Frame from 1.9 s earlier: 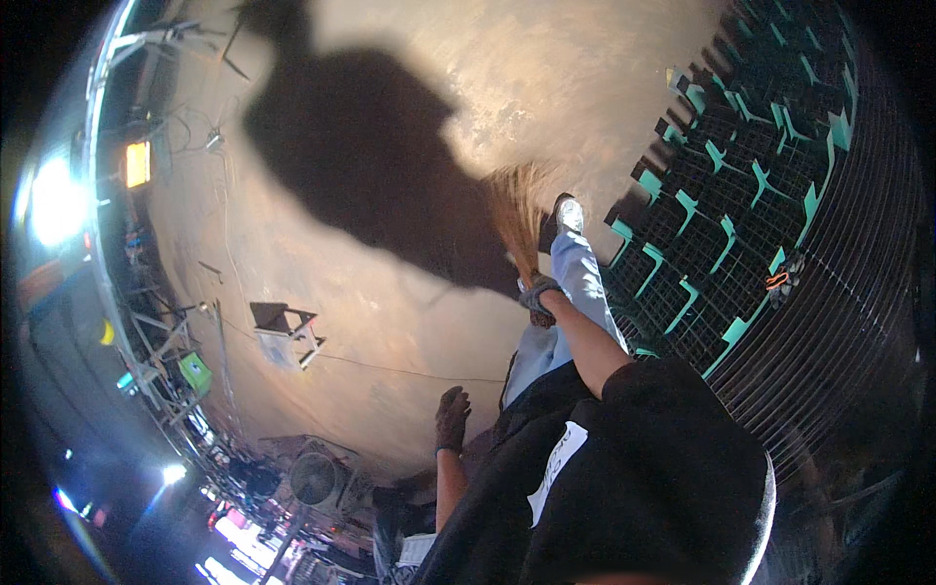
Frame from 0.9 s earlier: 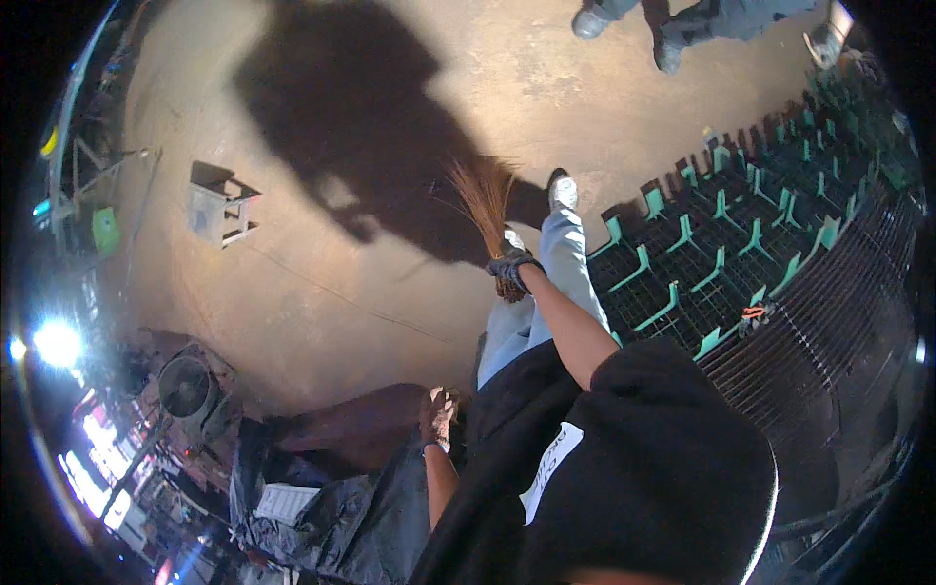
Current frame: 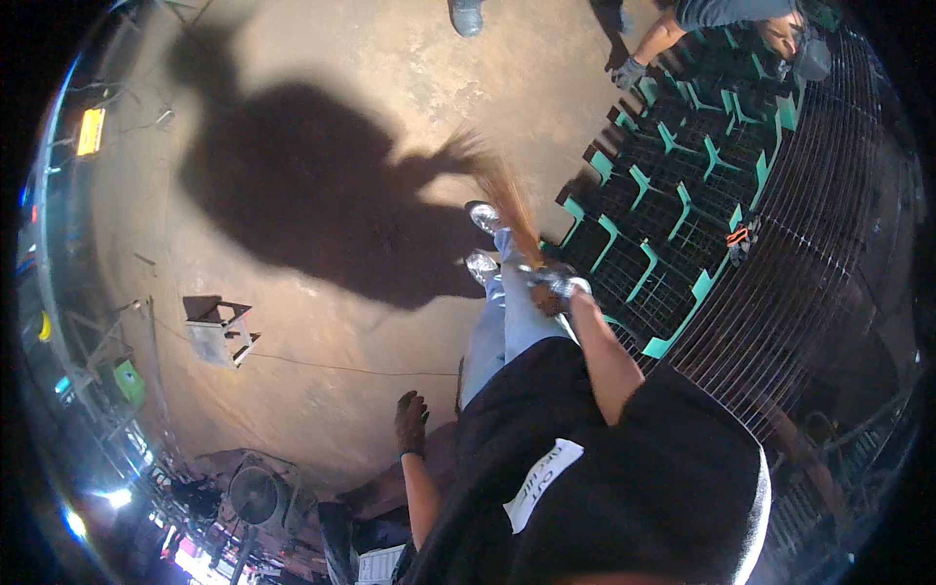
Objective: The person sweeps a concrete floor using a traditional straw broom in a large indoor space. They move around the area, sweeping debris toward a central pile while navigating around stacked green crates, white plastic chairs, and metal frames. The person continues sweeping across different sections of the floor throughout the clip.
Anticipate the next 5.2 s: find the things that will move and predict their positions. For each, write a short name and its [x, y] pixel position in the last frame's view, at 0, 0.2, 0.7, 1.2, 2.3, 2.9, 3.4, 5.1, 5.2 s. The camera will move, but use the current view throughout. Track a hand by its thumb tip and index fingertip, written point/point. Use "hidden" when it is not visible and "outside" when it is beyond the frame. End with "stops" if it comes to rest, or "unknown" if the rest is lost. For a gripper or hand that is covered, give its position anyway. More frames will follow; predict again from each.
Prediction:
straw broom: [515, 219] [572, 192] [450, 235] [469, 196] [614, 170] [666, 33] [575, 68] [465, 195] [457, 205]
left hand: [419, 399]/[415, 391] [424, 391]/[420, 383] [427, 418]/[426, 412] [440, 418]/[438, 411] [415, 317]/[418, 314] [462, 138]/[451, 143] [485, 143]/[473, 151] [526, 350]/[521, 352] [525, 358]/[523, 358]
right hand: [529, 262]/[526, 263] [569, 223]/[564, 228] [457, 297]/[469, 291] [467, 258]/[477, 256] [614, 217]/[604, 212] [644, 50]/[648, 56] [591, 110]/[594, 116] [506, 237]/[511, 242] [490, 237]/[493, 244]

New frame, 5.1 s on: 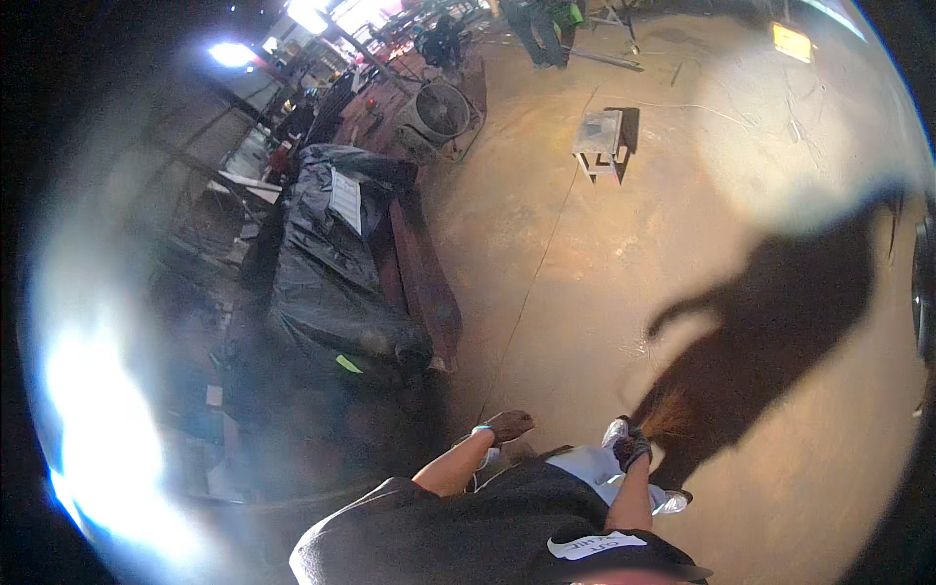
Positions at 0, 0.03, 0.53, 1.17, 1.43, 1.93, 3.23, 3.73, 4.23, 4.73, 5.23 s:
straw broom: [660, 418] [655, 411] [683, 444] [641, 366] [595, 377] [630, 364] [545, 404] [497, 452] [501, 456] [504, 424] [506, 449]
left hand: [535, 431]/[532, 424] [528, 427]/[525, 423] [524, 426]/[521, 428] [528, 402]/[526, 407] [525, 410]/[525, 411] [492, 466]/[495, 466] [497, 491]/[500, 489] [516, 556]/[520, 557] [513, 524]/[524, 528] [530, 551]/[539, 554] [520, 542]/[528, 545]
right hand: [617, 439]/[612, 441] [622, 427]/[616, 429] [659, 434]/[650, 437] [635, 397]/[632, 403] [614, 414]/[616, 421] [631, 387]/[634, 392] [573, 431]/[576, 427] [510, 442]/[515, 451] [526, 440]/[525, 450] [521, 423]/[525, 431] [521, 435]/[522, 444]

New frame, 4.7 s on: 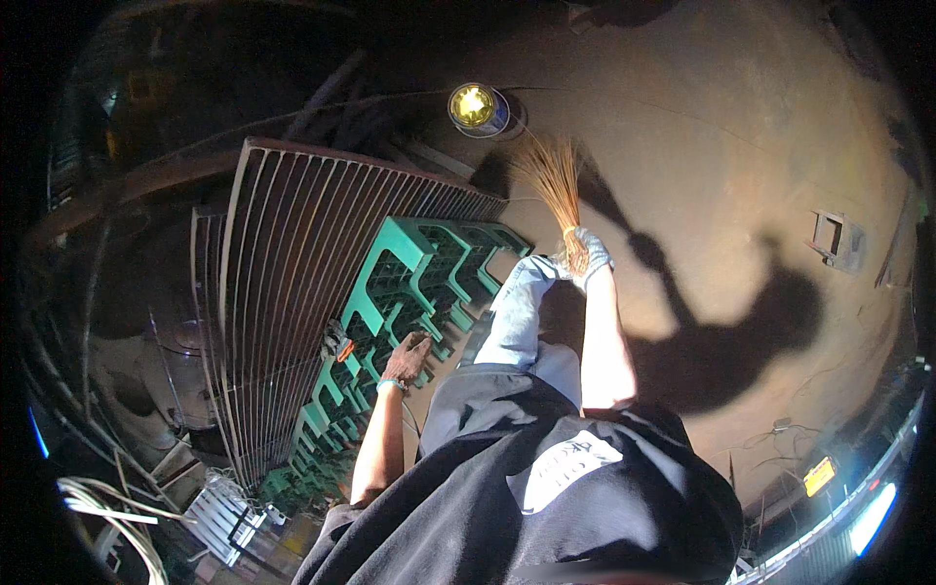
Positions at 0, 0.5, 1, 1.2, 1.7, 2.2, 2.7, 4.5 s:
straw broom: [563, 197] [526, 208] [545, 211] [517, 211] [563, 201] [603, 234] [666, 315] [655, 303]
left hand: [428, 341]/[427, 339] [434, 333]/[433, 330] [440, 332]/[440, 331] [441, 331]/[440, 330] [441, 337]/[441, 336] [444, 321]/[443, 316] [484, 275]/[492, 268] [734, 72]/[725, 62]
right hand: [575, 227]/[566, 234] [556, 225]/[544, 231] [568, 247]/[554, 253] [556, 232]/[542, 239] [577, 241]/[566, 247] [639, 280]/[624, 278] [657, 348]/[646, 341] [657, 309]/[658, 303]

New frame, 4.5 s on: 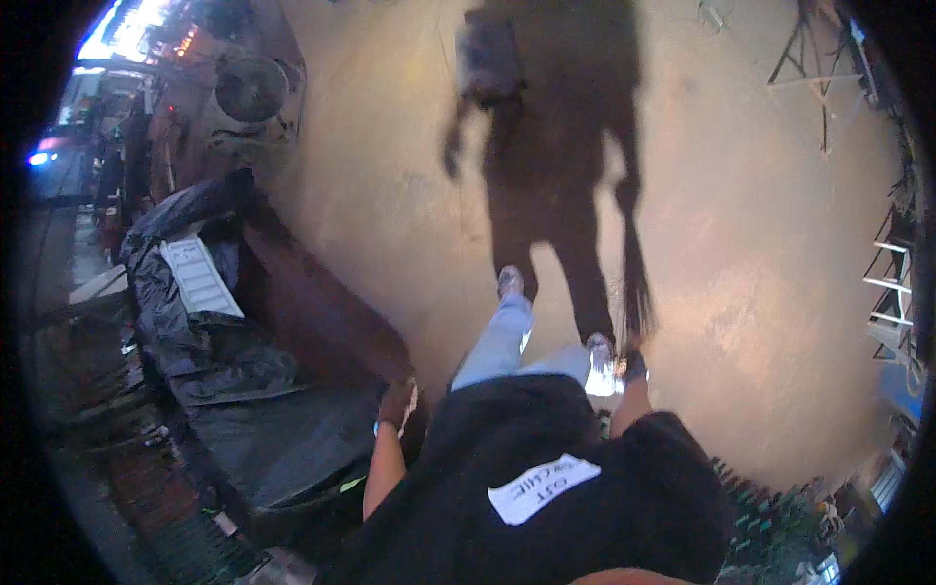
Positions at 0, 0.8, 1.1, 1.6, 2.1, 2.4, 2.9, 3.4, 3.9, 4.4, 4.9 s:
straw broom: [629, 348] [621, 353] [592, 272] [627, 266] [610, 217] [598, 276] [652, 206] [599, 291] [665, 285] [593, 296] [647, 310]
left hand: [411, 385]/[407, 379] [390, 291]/[392, 288] [376, 241]/[378, 240] [413, 171]/[415, 172] [390, 161]/[393, 164] [403, 160]/[406, 163] [439, 146]/[439, 148] [452, 151]/[459, 152] [479, 142]/[478, 143] [469, 137]/[471, 138] [469, 133]/[477, 133]
right hand: [635, 342]/[629, 347] [602, 347]/[599, 355] [571, 276]/[565, 279] [580, 274]/[589, 277] [593, 246]/[588, 266] [563, 315]/[563, 323] [618, 243]/[620, 249] [550, 317]/[553, 323] [614, 292]/[610, 297] [546, 298]/[548, 303] [592, 305]/[601, 313]

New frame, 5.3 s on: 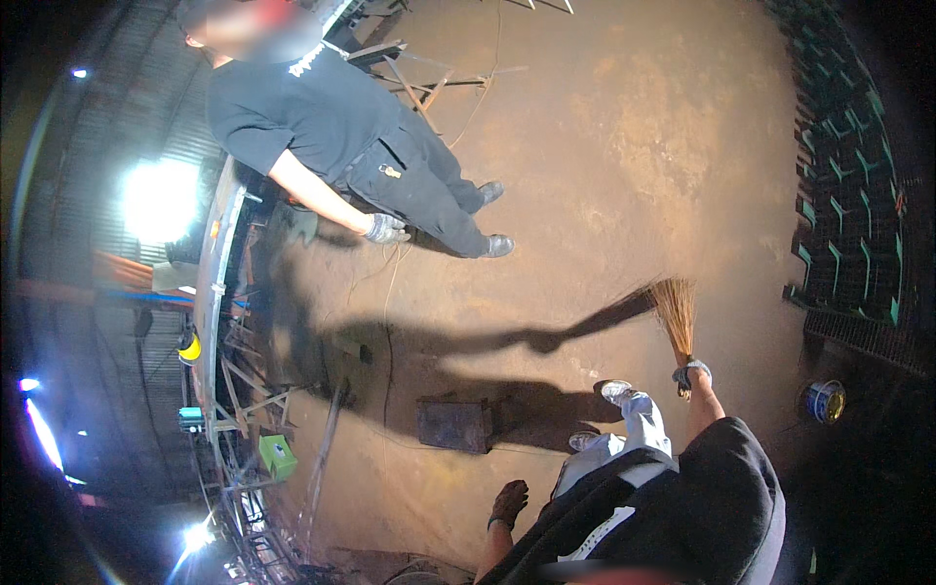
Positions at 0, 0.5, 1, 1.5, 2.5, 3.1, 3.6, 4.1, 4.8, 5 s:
straw broom: [679, 326] [684, 332] [681, 309] [671, 269] [653, 99] [602, 99] [538, 31] [488, 19] [568, 45] [549, 27]
left hand: [521, 485]/[523, 482] [503, 451]/[506, 447] [508, 438]/[510, 439] [491, 328]/[495, 327] [491, 203]/[495, 194] [478, 202]/[478, 203] [427, 70]/[433, 71] [397, 75]/[400, 83] [426, 37]/[431, 41] [433, 34]/[438, 38]
right hand: [677, 374]/[680, 372] [684, 375]/[686, 385] [683, 363]/[690, 371] [678, 339]/[673, 358] [677, 171]/[678, 171] [618, 134]/[626, 137] [537, 48]/[557, 49] [495, 29]/[500, 34] [553, 49]/[555, 57] [522, 29]/[527, 37]

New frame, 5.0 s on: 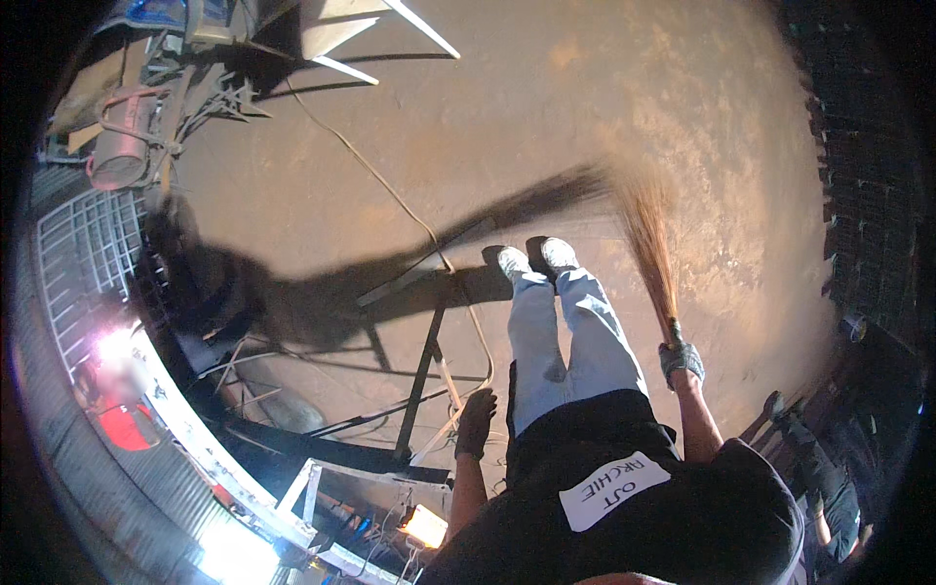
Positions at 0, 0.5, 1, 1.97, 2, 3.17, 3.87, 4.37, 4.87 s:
straw broom: [655, 266] [446, 217] [650, 274] [687, 276] [696, 291] [674, 271] [376, 155] [477, 158] [329, 125]
left hand: [490, 402]/[492, 390] [472, 421]/[476, 412] [475, 407]/[477, 396] [468, 388]/[465, 381] [471, 389]/[468, 380] [433, 368]/[439, 357] [411, 383]/[412, 373] [389, 337]/[397, 332] [401, 373]/[403, 365]
right hand: [666, 345]/[673, 347] [486, 251]/[492, 250] [672, 339]/[677, 347] [692, 332]/[689, 340] [700, 342]/[695, 352] [667, 314]/[666, 321] [415, 179]/[424, 179] [519, 225]/[524, 199] [361, 148]/[369, 142]

